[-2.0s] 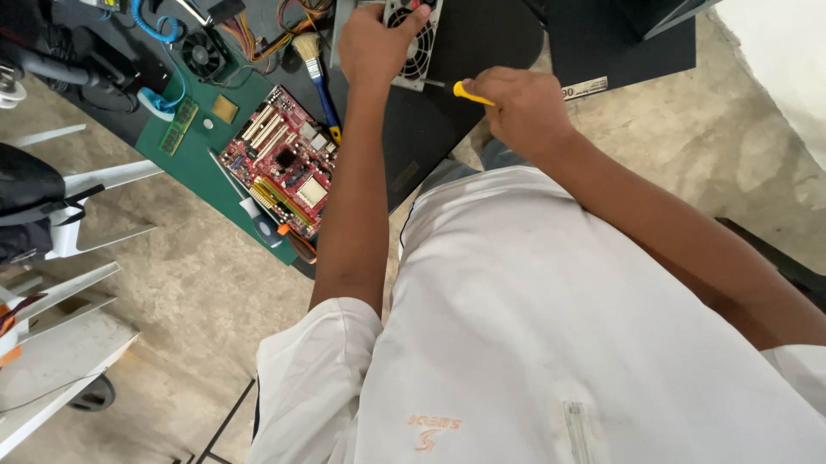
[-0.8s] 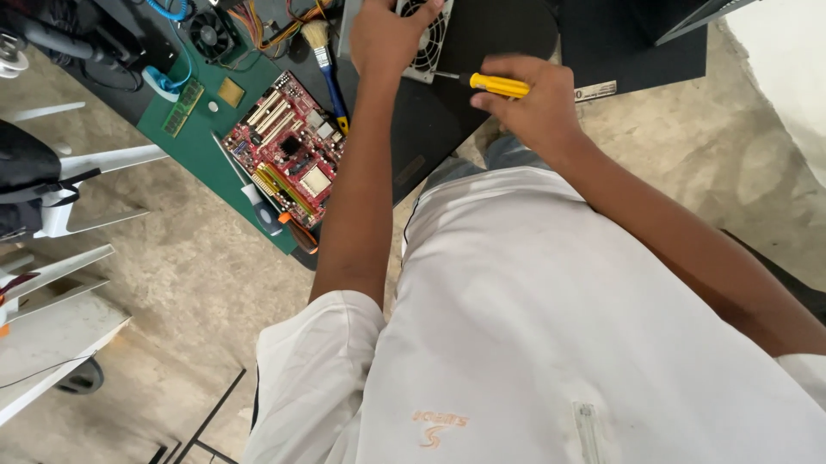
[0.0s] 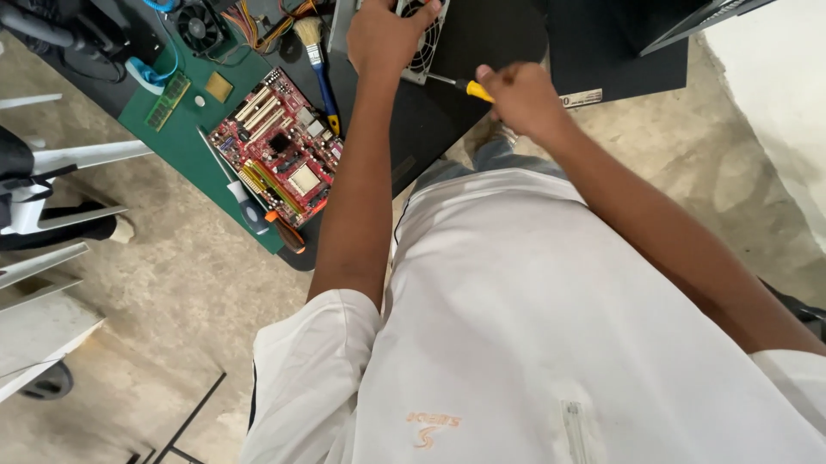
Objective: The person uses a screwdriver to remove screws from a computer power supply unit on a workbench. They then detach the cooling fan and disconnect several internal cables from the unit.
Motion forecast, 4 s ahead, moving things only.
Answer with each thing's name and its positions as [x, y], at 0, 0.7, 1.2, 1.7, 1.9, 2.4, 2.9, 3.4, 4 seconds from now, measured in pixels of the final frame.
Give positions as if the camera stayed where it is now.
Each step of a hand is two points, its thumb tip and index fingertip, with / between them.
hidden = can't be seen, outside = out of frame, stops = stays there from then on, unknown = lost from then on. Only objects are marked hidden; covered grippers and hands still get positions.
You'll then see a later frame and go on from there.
yellow-handled screwdriver: [474, 88] [473, 71] [478, 70] [477, 71] [468, 76] [472, 81] [481, 79] [479, 89] [477, 99]
metal power supply unit with cables: [403, 31] [402, 22] [407, 27] [409, 22] [410, 20] outside outside outside [436, 4]
left hand: [435, 5]/outside outside [429, 37]/[404, 37] unknown
right hand: [478, 70]/[493, 78] [475, 74]/[490, 79] [471, 77]/[490, 80] [484, 83]/[493, 69] [467, 77]/[479, 109] [477, 83]/[473, 90] [481, 90]/[491, 68] [469, 101]/[484, 90] [473, 102]/[473, 107]

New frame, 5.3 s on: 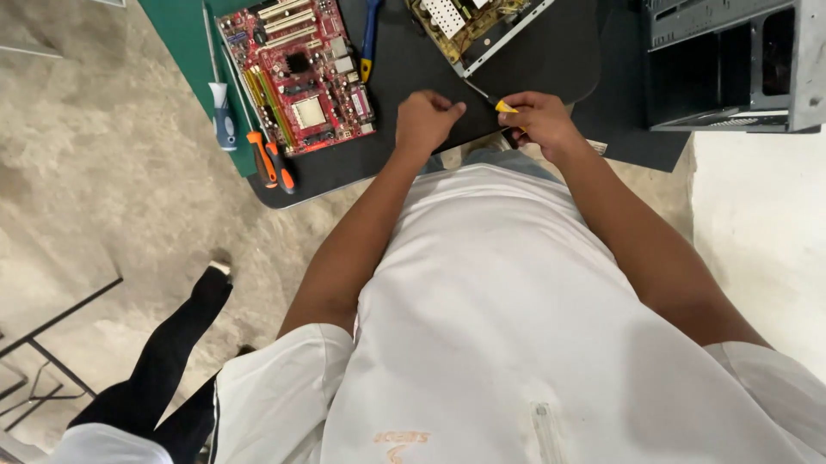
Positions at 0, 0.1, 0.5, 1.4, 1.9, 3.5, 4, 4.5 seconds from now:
yellow-handled screwdriver: [502, 106] [504, 109] [557, 89] [515, 52] [513, 93] [538, 294] [548, 285] [551, 276]
left hand: [461, 99]/[452, 106] [464, 95]/[463, 113] [473, 69]/[474, 92] [457, 106]/[466, 108] [452, 113]/[466, 114] unknown
right hand: [499, 118]/[501, 106] [500, 118]/[502, 107] [543, 93]/[557, 84] [507, 42]/[515, 35] [500, 94]/[503, 81] [531, 287]/[532, 290] [541, 273]/[543, 280] [544, 267]/[545, 276]

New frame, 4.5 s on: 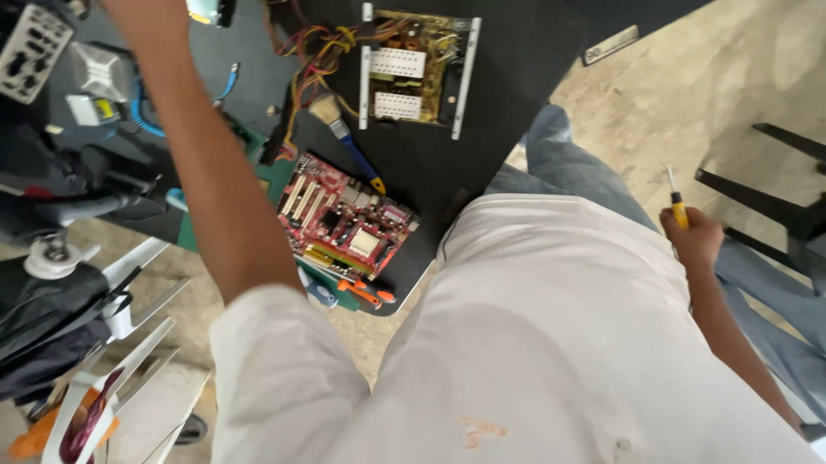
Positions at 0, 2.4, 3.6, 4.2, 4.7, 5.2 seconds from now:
yellow-handled screwdriver: [679, 211] [515, 101] [496, 3] stops
metal power supply unit with cables: [417, 71] [417, 71] [413, 83] [409, 88] [409, 93] [408, 100]
black power supply cooling fan: [450, 93] hidden [477, 104] [489, 99] [493, 100] [481, 98]
right hand: [666, 213]/[672, 218] [514, 130]/[510, 108] [427, 54]/[444, 65] [420, 45]/[440, 60] stops

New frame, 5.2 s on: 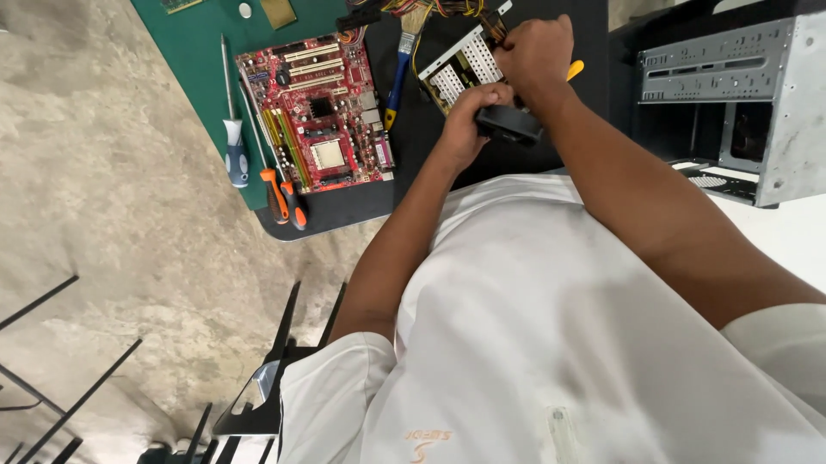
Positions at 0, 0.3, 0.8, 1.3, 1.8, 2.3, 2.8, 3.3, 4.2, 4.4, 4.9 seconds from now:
metal power supply unit with cables: [480, 70] [477, 68] [476, 70] [474, 67] [473, 63] [475, 49] [527, 79] [527, 79] [527, 79] [527, 79] [530, 71]
black power supply cooling fan: [508, 125] [485, 115] [476, 116] [478, 115] [480, 122] [499, 103] [560, 63] [528, 35] [516, 17] [537, 11] outside
left hand: [496, 93]/[491, 115] [469, 86]/[468, 106] [464, 82]/[461, 104] [464, 82]/[461, 104] [468, 86]/[467, 104] [481, 65]/[485, 82] [567, 10]/[568, 33] outside/[507, 1] [486, 32]/[484, 23] [493, 31]/[501, 17] [497, 1]/[498, 8]
right hand: [512, 45]/[521, 63] [510, 43]/[520, 69] [501, 42]/[515, 59] [509, 44]/[516, 67] [494, 38]/[506, 54] [524, 46]/[514, 41] [556, 29]/[512, 62] [517, 49]/[502, 51] [540, 32]/[542, 45] [536, 34]/[528, 50] [515, 39]/[528, 46]

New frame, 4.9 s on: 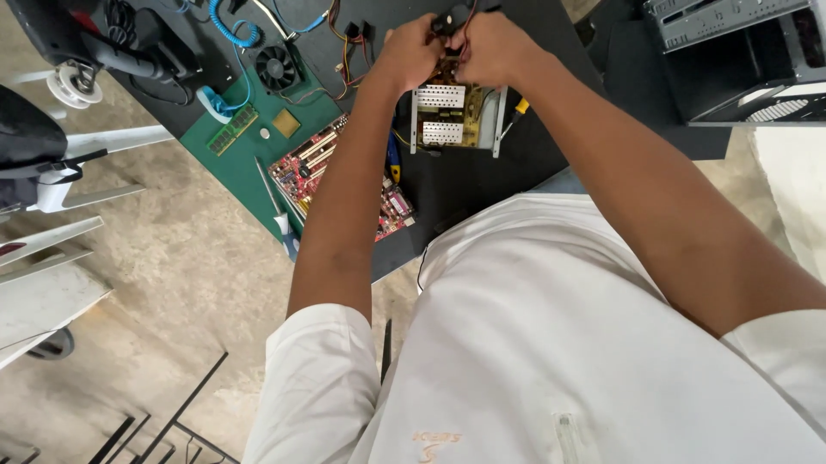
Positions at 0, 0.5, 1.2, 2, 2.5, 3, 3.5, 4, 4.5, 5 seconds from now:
black power supply cooling fan: [453, 19] [458, 13] [468, 13] [472, 27] stops
left hand: [437, 44]/[441, 48] [443, 64]/[442, 67] [446, 56]/[448, 70] [436, 80]/[441, 71] [447, 74]/[441, 51] [422, 91]/[431, 71] [432, 76]/[446, 43] [453, 89]/[460, 33] [457, 89]/[466, 37] [448, 90]/[462, 43]
right hand: [465, 67]/[475, 71] [460, 34]/[464, 56] [476, 39]/[471, 56] [470, 95]/[459, 81] [458, 90]/[451, 64] [465, 92]/[453, 73] [473, 53]/[466, 50] [466, 30]/[456, 58] [477, 35]/[450, 68] [466, 57]/[458, 69]

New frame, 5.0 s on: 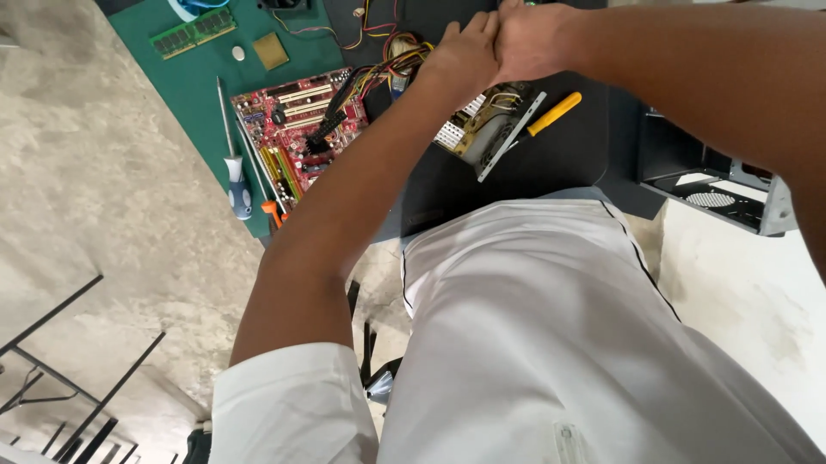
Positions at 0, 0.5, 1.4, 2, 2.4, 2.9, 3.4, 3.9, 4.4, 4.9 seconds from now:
metal power supply unit with cables: [483, 116] [482, 121] [478, 129] [487, 132] [469, 133] [472, 130] [479, 122] [480, 123] [483, 116] [485, 115]
black power supply cooling fan: [540, 42] [540, 42] [540, 42] [540, 42] [540, 42] [540, 42] hidden hidden hidden [531, 60]
left hand: [469, 83]/[500, 39] [464, 84]/[503, 48] [483, 89]/[511, 68] [446, 116]/[468, 107] [461, 150]/[431, 115] [430, 154]/[430, 115] [442, 135]/[437, 86] [442, 136]/[435, 91] [443, 127]/[432, 87] [445, 138]/[427, 94]
right hand: [501, 58]/[488, 66] [505, 62]/[481, 76] [525, 80]/[487, 97] [511, 84]/[502, 90] [502, 90]/[497, 86] [502, 82]/[498, 85] [501, 66]/[518, 70] [495, 71]/[505, 86] [502, 63]/[513, 72] [571, 51]/[568, 57]

